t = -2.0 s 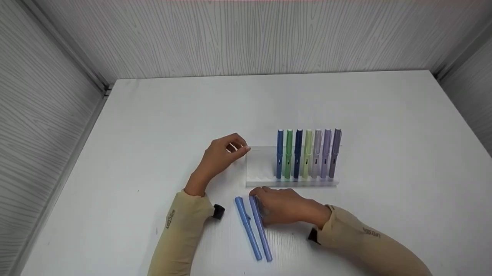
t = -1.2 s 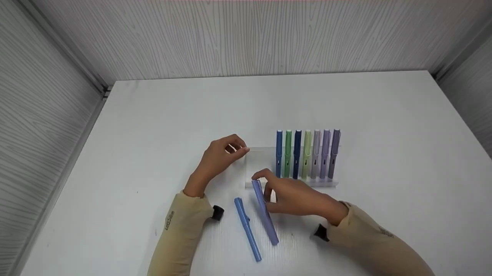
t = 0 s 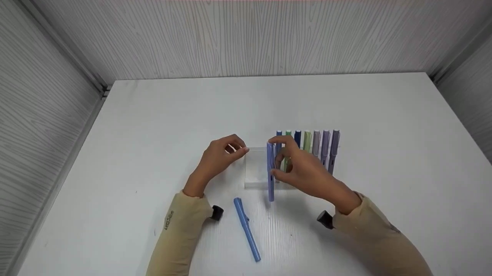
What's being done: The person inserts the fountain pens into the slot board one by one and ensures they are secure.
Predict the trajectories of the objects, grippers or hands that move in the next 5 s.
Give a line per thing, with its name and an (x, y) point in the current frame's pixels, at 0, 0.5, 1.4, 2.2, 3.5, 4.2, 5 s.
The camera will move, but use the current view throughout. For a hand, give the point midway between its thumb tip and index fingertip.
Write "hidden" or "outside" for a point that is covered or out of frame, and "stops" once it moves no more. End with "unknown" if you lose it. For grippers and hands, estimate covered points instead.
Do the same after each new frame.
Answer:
periwinkle fountain pen: (271, 172) (271, 163) (270, 157) (269, 159) (269, 156) stops
right hand: (267, 154) (268, 147) (267, 143) (266, 145) (267, 148) (255, 175) (243, 201)

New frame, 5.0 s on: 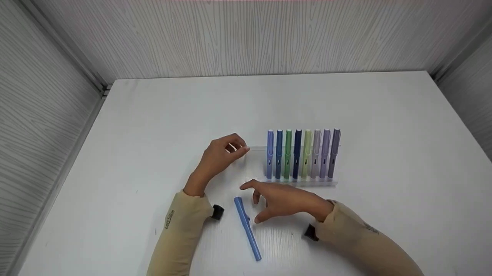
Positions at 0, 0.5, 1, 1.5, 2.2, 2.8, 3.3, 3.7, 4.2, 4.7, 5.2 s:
sky blue fountain pen: (248, 228) (248, 228) (247, 229) (248, 228) (251, 221) (255, 209) (263, 202) (264, 196) (263, 183) (263, 167) (266, 160)
right hand: (244, 201) (242, 206) (239, 204) (239, 206) (244, 198) (246, 185) (253, 180) (255, 174) (257, 161) (260, 150) (263, 144)

